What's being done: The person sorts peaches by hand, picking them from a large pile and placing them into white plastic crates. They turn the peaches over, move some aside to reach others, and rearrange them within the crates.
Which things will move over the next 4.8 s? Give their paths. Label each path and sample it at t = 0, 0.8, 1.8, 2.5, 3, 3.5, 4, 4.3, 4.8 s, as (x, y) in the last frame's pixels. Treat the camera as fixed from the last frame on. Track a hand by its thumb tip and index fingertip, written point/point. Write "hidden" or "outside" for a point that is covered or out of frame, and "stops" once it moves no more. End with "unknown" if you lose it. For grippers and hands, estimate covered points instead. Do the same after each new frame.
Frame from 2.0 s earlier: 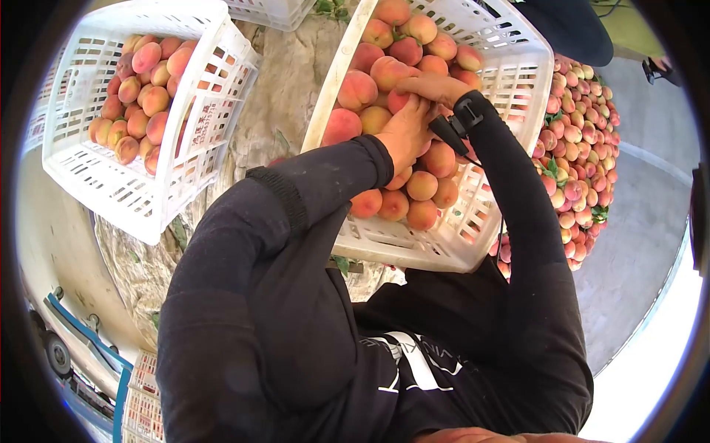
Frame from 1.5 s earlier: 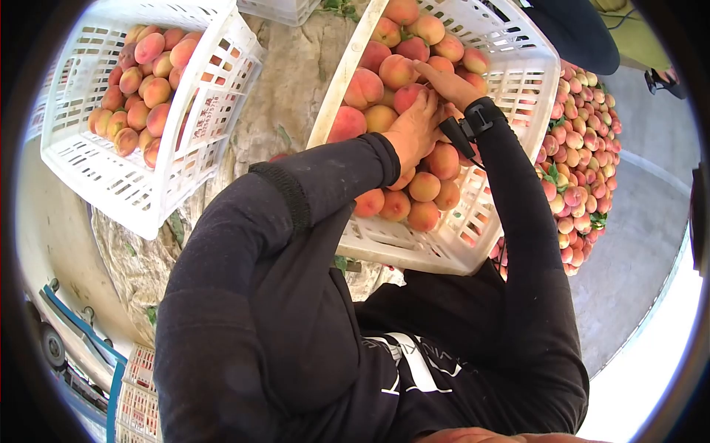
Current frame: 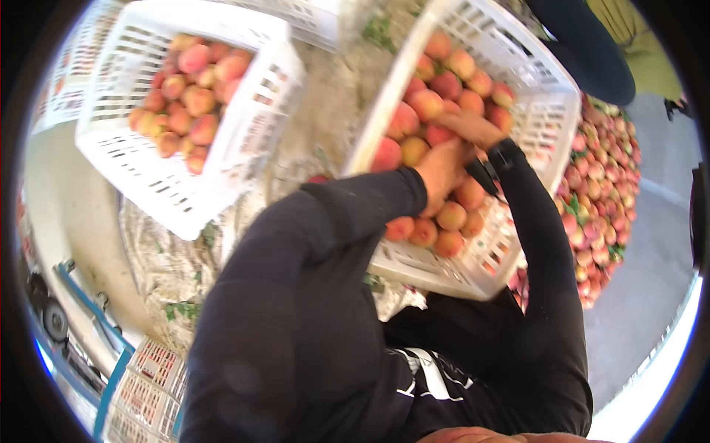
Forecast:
large pink peach: (426, 105) (427, 62) (440, 134) (460, 115) hidden hidden hidden hidden hidden
yellow-green peach with red blush: hidden hidden hidden hidden (425, 105) (425, 105) (420, 79) (418, 91) (424, 107)
pale yellow peach: hidden hidden hidden hidden (472, 103) (470, 88) (476, 92) (464, 100) (472, 102)
left hand: (446, 173)/(471, 154) (442, 208)/(473, 177) (446, 193)/(477, 168) (461, 177)/(484, 137) (453, 182)/(482, 151) (453, 177)/(471, 151) (459, 173)/(476, 161) (455, 177)/(469, 152) (461, 177)/(478, 154)
right hand: (434, 119)/(430, 115) (470, 27)/(415, 27) (440, 133)/(431, 117) (472, 101)/(445, 104) (483, 111)/(476, 102) (460, 84)/(472, 63) (423, 90)/(424, 75) (454, 100)/(456, 80) (425, 116)/(421, 92)

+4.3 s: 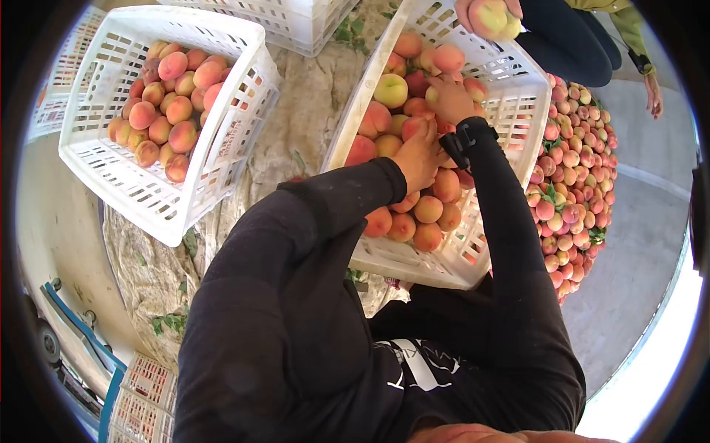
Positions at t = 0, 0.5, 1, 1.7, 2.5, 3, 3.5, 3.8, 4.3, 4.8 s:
yellow-green peach with red blush: (390, 90) (396, 105) (399, 96) (399, 96) (400, 105) (395, 97) (388, 88) stops
pale yellow peach: (436, 96) (444, 98) (452, 100) (437, 106) (441, 107) (421, 98) (419, 128) hidden hidden hidden
left hand: (430, 171)/(442, 147) (436, 171)/(451, 148) (432, 169)/(447, 149) (428, 176)/(451, 146) (404, 116)/(410, 99) (399, 100)/(418, 71) (428, 138)/(438, 94) (427, 138)/(433, 94) (432, 145)/(436, 91) (434, 147)/(438, 91)
right hand: (426, 97)/(427, 78) (397, 114)/(393, 91) (399, 103)/(400, 73) (429, 110)/(433, 87) (434, 111)/(443, 85) (417, 114)/(424, 82) (443, 133)/(443, 130) (445, 124)/(441, 125) (446, 140)/(450, 137) (455, 124)/(456, 110)

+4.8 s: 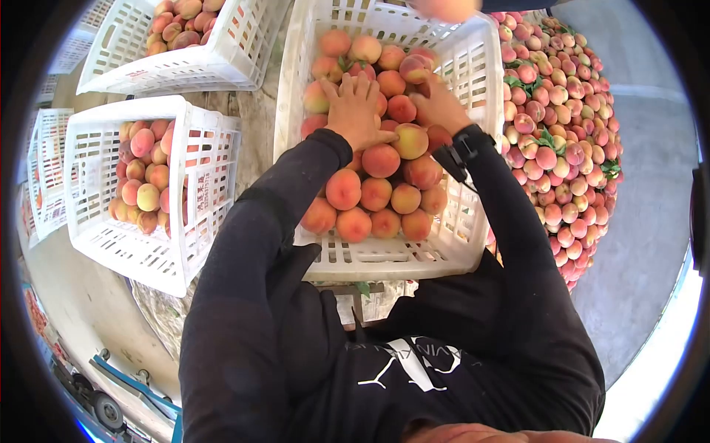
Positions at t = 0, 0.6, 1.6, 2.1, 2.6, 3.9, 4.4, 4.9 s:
mottled red and cream peach: (416, 69) (416, 69) (384, 72) (394, 110) (399, 108) hidden hidden hidden
left hand: (390, 135)/(373, 78) (390, 135)/(374, 79) (393, 151)/(397, 96) (392, 152)/(395, 98) (403, 144)/(403, 97) (424, 147)/(426, 105) (422, 148)/(424, 111) (427, 148)/(426, 119)
right hand: (407, 103)/(405, 88) (397, 93)/(407, 85) (397, 54)/(389, 58) (423, 106)/(423, 83) (425, 114)/(420, 94) (441, 87)/(436, 69) (374, 72)/(383, 60) (338, 45)/(337, 36)

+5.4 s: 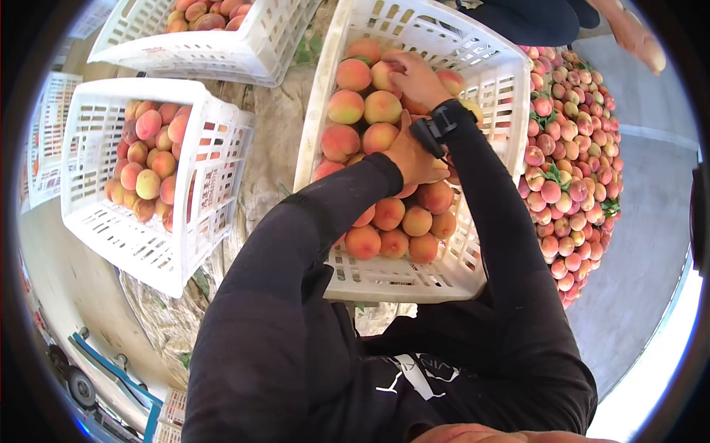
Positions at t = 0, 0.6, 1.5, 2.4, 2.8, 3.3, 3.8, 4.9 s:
pink-orange peach: hidden hidden hidden (412, 85) (412, 85) (413, 85) (467, 60) (442, 69)
left hand: (444, 170)/(442, 145) (441, 170)/(442, 133) (441, 168)/(452, 131) (344, 20)/(372, 11) (419, 85)/(412, 74) (410, 185)/(427, 139) (417, 153)/(425, 124) (403, 142)/(418, 121)
right hand: (390, 72)/(384, 59) (452, 65)/(437, 63) (430, 92)/(434, 79) (422, 99)/(431, 90) (419, 102)/(427, 94) (415, 89)/(419, 66) (477, 60)/(450, 59) (412, 81)/(410, 76)

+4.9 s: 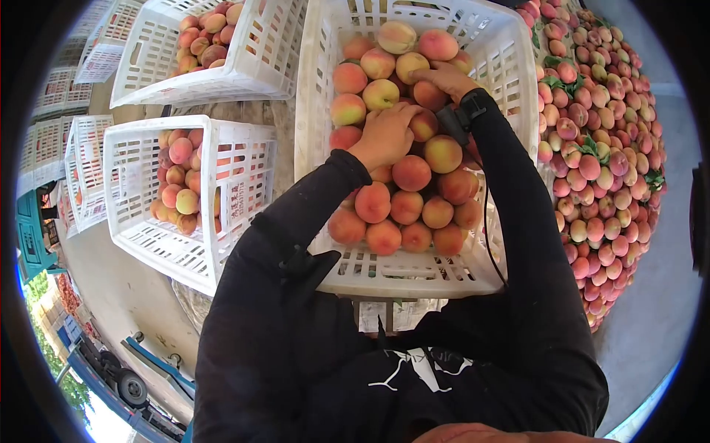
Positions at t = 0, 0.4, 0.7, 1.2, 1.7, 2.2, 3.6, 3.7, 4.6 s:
left hand: (407, 133)/(420, 109) (401, 119)/(411, 103) (400, 110)/(410, 98) (397, 108)/(393, 93) (392, 109)/(394, 77) (400, 107)/(389, 86) (441, 105)/(445, 69) stops
right hand: (406, 69)/(410, 64) (403, 76)/(405, 60) (405, 88)/(406, 62) (406, 83)/(413, 68) (420, 68)/(411, 63) (412, 74)/(409, 70) (460, 48)/(443, 45) (473, 47)/(465, 47) (463, 82)/(478, 69)

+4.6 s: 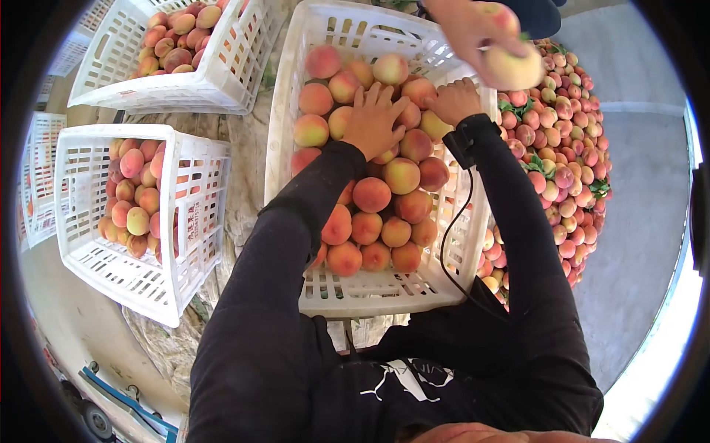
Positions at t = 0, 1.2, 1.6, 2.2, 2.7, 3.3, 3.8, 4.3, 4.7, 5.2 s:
rosy red peach: (323, 61) (323, 61) (323, 61) (323, 61) (323, 61) (376, 62) (366, 70) (366, 75) (367, 74) hidden
cream peach with pink blush: (389, 69) (402, 78) hidden hidden hidden hidden hidden hidden hidden hidden
left hand: (401, 127)/(406, 97) (403, 127)/(408, 96) (402, 127)/(408, 98) (401, 132)/(397, 102) (406, 134)/(399, 102) (406, 132)/(408, 99) (401, 131)/(400, 103) (358, 91)/(350, 65) (361, 97)/(354, 70) (363, 93)/(354, 72)
right hand: (425, 107)/(439, 96) (415, 77)/(410, 67) (398, 73)/(397, 67) (352, 80)/(354, 77) (349, 83)/(345, 71) (374, 70)/(379, 42) (378, 70)/(372, 53) (373, 76)/(365, 62) (377, 76)/(370, 58) (380, 73)/(380, 62)

